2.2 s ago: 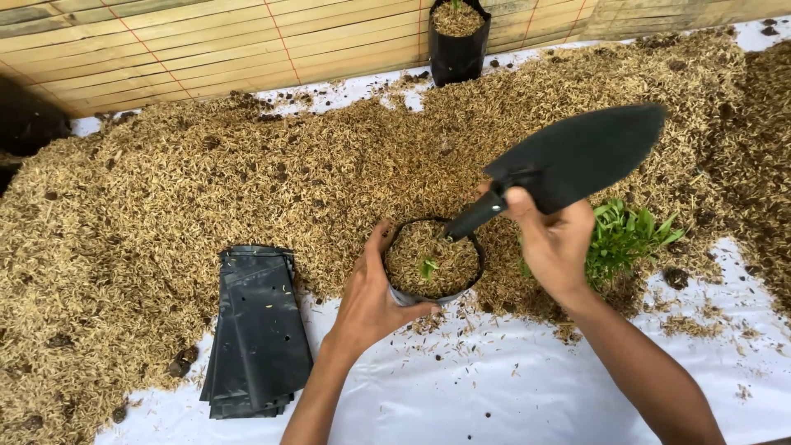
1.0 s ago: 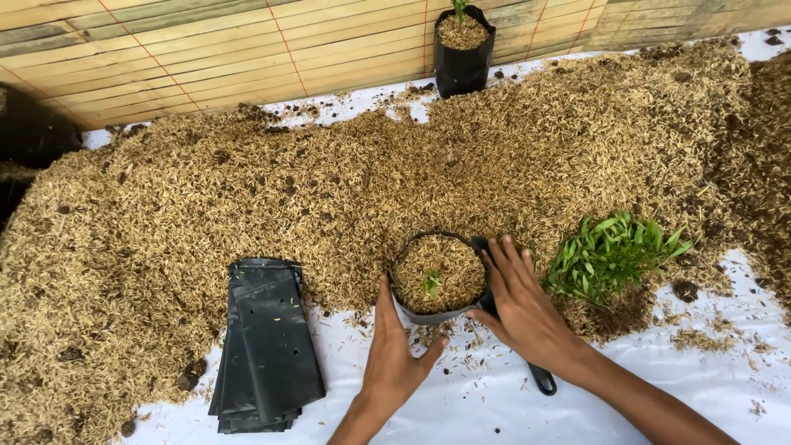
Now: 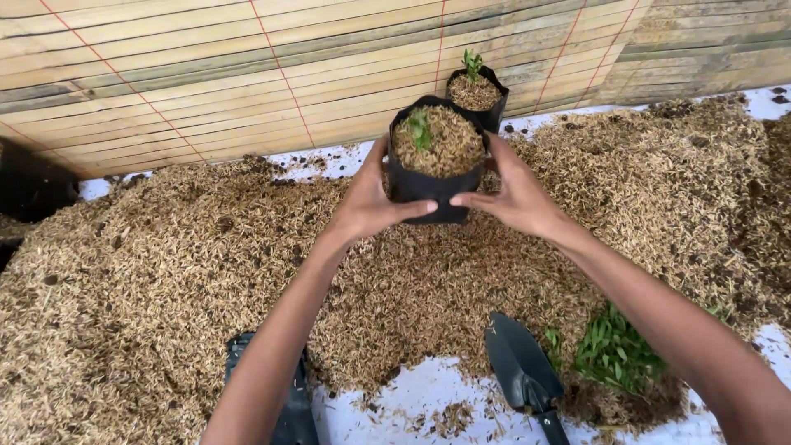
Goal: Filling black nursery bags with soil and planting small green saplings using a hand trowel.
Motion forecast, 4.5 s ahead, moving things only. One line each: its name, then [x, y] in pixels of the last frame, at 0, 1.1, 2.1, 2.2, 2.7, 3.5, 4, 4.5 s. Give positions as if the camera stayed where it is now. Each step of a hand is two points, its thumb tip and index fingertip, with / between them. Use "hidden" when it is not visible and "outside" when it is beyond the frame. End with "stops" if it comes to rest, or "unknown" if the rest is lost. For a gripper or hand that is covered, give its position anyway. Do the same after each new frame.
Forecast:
filled black nursery bag with sapling: [436, 158] [412, 140] [437, 108] stops
black nursery bag: [290, 402] [290, 402] [290, 402] [290, 402] [289, 357] [305, 366] [461, 319] [498, 343]
left hand: [440, 210]/[395, 131] [418, 181]/[384, 125] [334, 330]/[326, 327] [319, 352]/[296, 347] outside/[316, 365] [301, 390]/[305, 381] [447, 299]/[453, 304] [478, 302]/[460, 299]
right hand: [454, 201]/[474, 125] [459, 183]/[431, 123] [510, 318]/[502, 303] [521, 328]/[516, 312] [518, 347]/[510, 322] [515, 342]/[504, 318] [472, 348]/[474, 289] [502, 312]/[491, 293]

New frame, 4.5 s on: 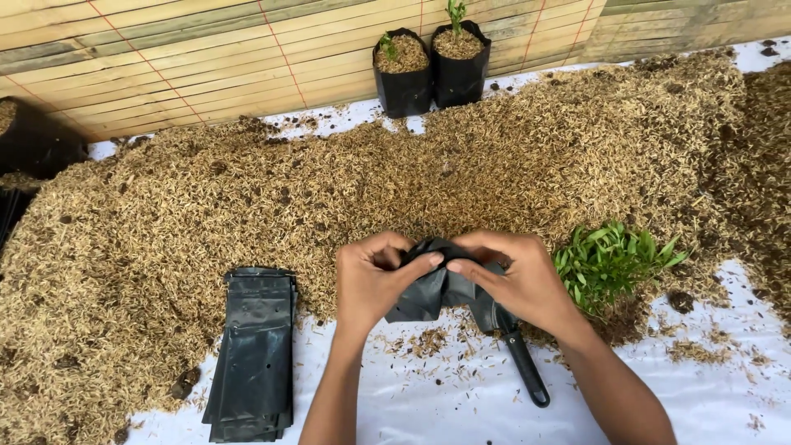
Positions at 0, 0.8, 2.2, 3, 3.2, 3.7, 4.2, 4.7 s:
dark hand trowel: [506, 324] [506, 324] [496, 307] [553, 62] [540, 85] [486, 119] [506, 91] [459, 122]
black nursery bag: [433, 282] [442, 272] [406, 320] [392, 313] [397, 304] [419, 301] stops
left hand: [434, 257]/[416, 255] [390, 276]/[397, 243] [342, 302]/[356, 290] [342, 297]/[352, 291] [343, 292]/[353, 287] [350, 298]/[366, 288] stops
right hand: [457, 267]/[447, 249] [499, 251]/[483, 229] [510, 349]/[506, 304] [587, 81]/[590, 52] [571, 110]/[577, 88] [522, 119]/[511, 110] [544, 94]/[545, 72] [496, 129]/[500, 132]

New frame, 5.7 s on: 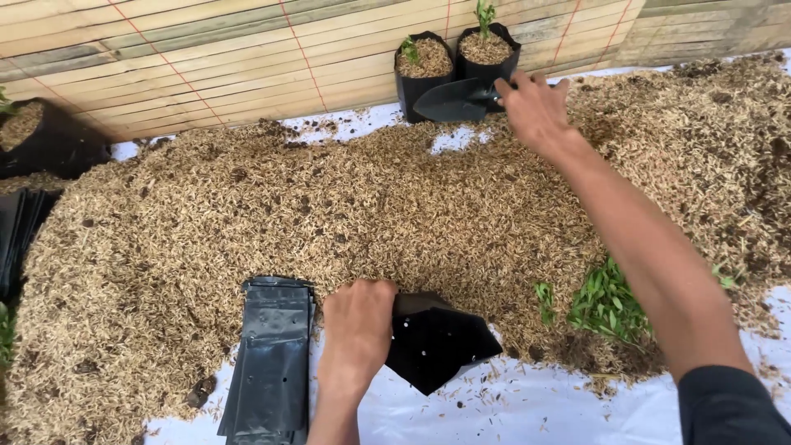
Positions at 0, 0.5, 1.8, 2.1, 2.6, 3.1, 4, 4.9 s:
dark hand trowel: [472, 98] [413, 124] [545, 125] [598, 226] [600, 431] [492, 301] [545, 269] [502, 298]
black nursery bag: [439, 341] [442, 343] [444, 348] [444, 341] [420, 343] [424, 338] [455, 335] [443, 339]
left hand: [373, 313]/[380, 310] [373, 315]/[384, 313] [397, 316]/[399, 304] [379, 306]/[388, 300] [368, 312]/[382, 301] [382, 312]/[389, 294] [416, 301]/[417, 290] [377, 308]/[393, 275]
right hand: [529, 113]/[499, 83] [442, 128]/[429, 117] [575, 113]/[588, 96] [640, 226]/[662, 213] outside/[626, 443] [514, 331]/[492, 290] [574, 278]/[553, 257] [600, 308]/[538, 276]

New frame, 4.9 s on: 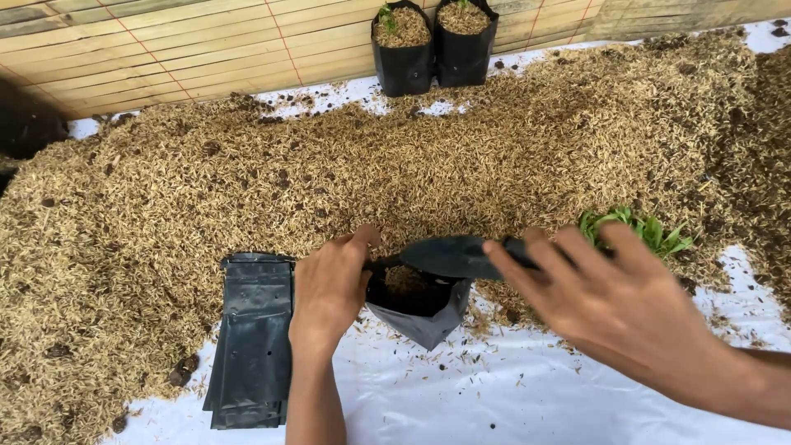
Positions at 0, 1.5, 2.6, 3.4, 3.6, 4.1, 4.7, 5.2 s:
dark hand trowel: [476, 257] [482, 263] [505, 247] [520, 367] [504, 361] [459, 281] [483, 260] [509, 246]
black nursery bag: [420, 303] [413, 291] [415, 285] [417, 274] [410, 267] [413, 250] [417, 293] [413, 286]
left hand: [355, 276]/[370, 242] [379, 262]/[384, 253] [373, 273]/[378, 240] [398, 290]/[403, 273] [396, 271]/[391, 253] [407, 270]/[408, 252] [418, 299]/[407, 303] [387, 257]/[383, 250]
right hand: [565, 262]/[508, 233] [504, 267]/[499, 252] [598, 268]/[555, 236] [571, 400]/[550, 375] [550, 400]/[531, 367] [479, 306]/[467, 270] [501, 275]/[496, 260] [532, 260]/[519, 240]

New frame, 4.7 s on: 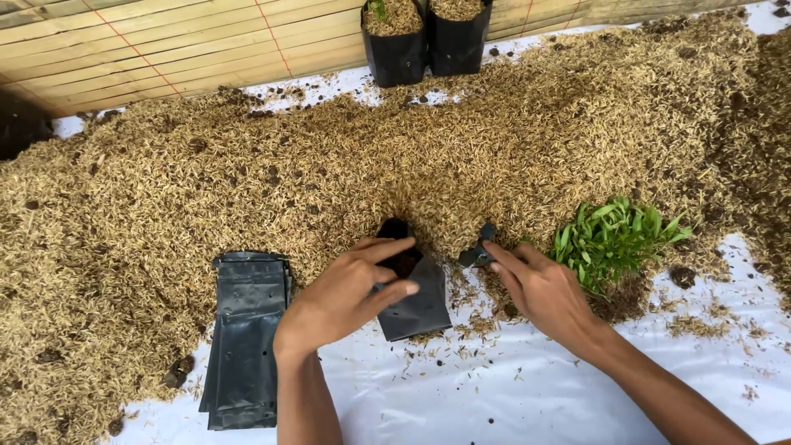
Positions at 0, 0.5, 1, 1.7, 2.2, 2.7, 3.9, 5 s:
dark hand trowel: [480, 251] [506, 236] [499, 235] [476, 163] [461, 253] [447, 273] [427, 267] [471, 263]
black nursery bag: [412, 287] [409, 280] [428, 271] [427, 260] [421, 271] [411, 270] [413, 272] [423, 273]
left hand: [413, 293]/[403, 297] [381, 251]/[377, 244] [384, 236]/[390, 230] [383, 283]/[399, 264] [365, 276]/[396, 240] [351, 271]/[396, 236] [368, 270]/[391, 245] [400, 326]/[403, 304]
right hand: [498, 265]/[493, 250] [529, 250]/[516, 230] [538, 235]/[516, 221] [508, 217]/[493, 194] [448, 249]/[443, 243] [447, 271]/[428, 260] [427, 266]/[411, 259] [464, 262]/[452, 255]

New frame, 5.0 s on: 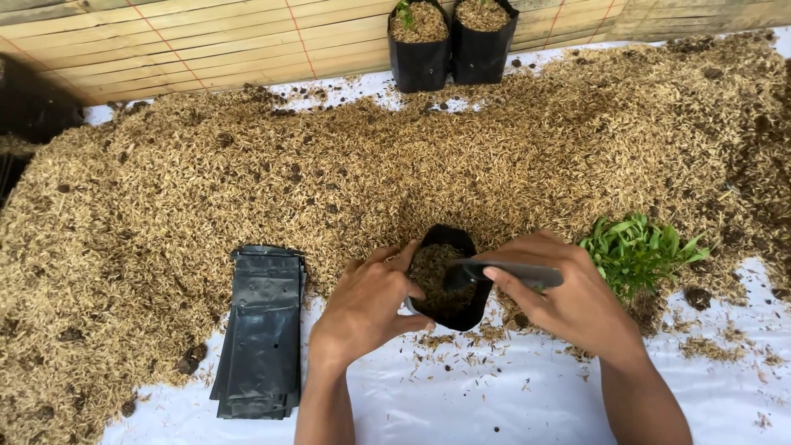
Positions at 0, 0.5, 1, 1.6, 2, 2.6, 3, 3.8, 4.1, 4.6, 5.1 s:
dark hand trowel: [494, 272] [489, 258] [491, 248] [469, 251] [453, 263] [480, 276] [497, 253] [462, 244] [641, 162] [554, 335] [552, 387]
black nursery bag: [445, 279] [446, 281] [455, 272] [449, 277] [442, 272] [449, 269] [455, 272] [450, 270] [470, 267] [444, 256] [404, 239]
left hand: [418, 331]/[422, 308] [402, 273]/[409, 261] [402, 268]/[425, 247] [387, 255]/[405, 236] [396, 255]/[405, 239] [394, 251]/[407, 240] [399, 252]/[409, 242] [416, 249]/[411, 236] [471, 327]/[461, 296] [423, 262]/[423, 251] [380, 256]/[370, 241]
right hand: [488, 271]/[476, 263] [495, 265]/[488, 254] [492, 251]/[486, 246] [467, 253]/[458, 243] [458, 270]/[443, 257] [488, 278]/[475, 271] [503, 258]/[497, 253] [463, 255]/[459, 244] [628, 192]/[620, 158] [593, 382]/[574, 319] [579, 415]/[576, 354]

